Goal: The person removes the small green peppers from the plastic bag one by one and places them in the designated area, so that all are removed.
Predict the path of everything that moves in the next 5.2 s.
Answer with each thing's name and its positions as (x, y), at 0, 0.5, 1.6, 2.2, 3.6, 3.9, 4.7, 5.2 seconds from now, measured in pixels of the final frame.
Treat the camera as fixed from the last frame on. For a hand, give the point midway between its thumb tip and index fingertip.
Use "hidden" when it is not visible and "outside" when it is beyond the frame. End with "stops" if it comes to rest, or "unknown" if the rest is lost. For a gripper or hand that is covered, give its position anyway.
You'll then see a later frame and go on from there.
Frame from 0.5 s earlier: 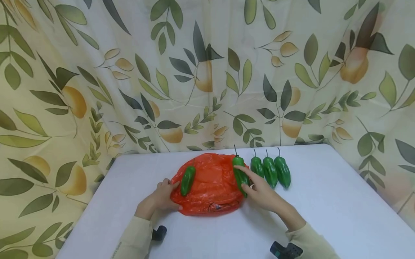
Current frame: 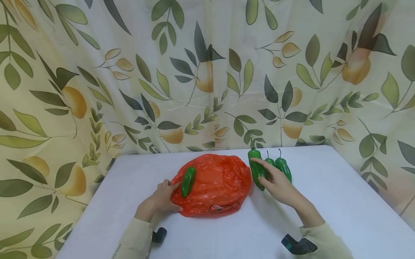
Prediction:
small green pepper: (257, 165) (277, 158) (299, 168) (298, 170) stops
right hand: (262, 167) (280, 161) (304, 168) (303, 170) (305, 168) (302, 162) (274, 164) (264, 169)

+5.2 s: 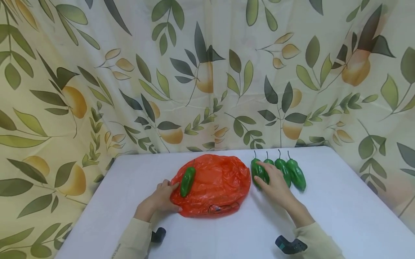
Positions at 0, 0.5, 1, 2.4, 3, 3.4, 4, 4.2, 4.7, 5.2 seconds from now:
small green pepper: (187, 182) (187, 182) (187, 182) (187, 181) (186, 182) (190, 179) (196, 178) (200, 178) (213, 179) (230, 177)
right hand: (263, 169) (251, 171) (225, 176) (191, 185) (188, 186) (192, 185) (200, 184) (205, 184) (218, 186) (235, 186)

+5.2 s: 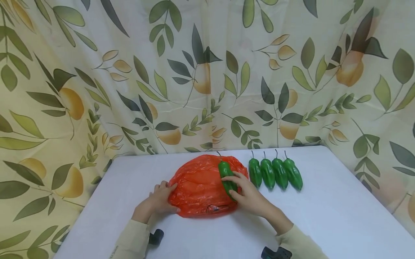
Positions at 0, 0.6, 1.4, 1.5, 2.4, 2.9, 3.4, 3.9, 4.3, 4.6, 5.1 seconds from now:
small green pepper: (228, 177) (241, 173) (258, 162) (259, 160) (274, 160) (282, 160) (291, 160) (302, 160) (306, 166) (307, 170) (307, 171)
right hand: (233, 185) (247, 179) (263, 167) (265, 167) (278, 166) (286, 165) (296, 165) (308, 163) (313, 168) (314, 171) (314, 171)

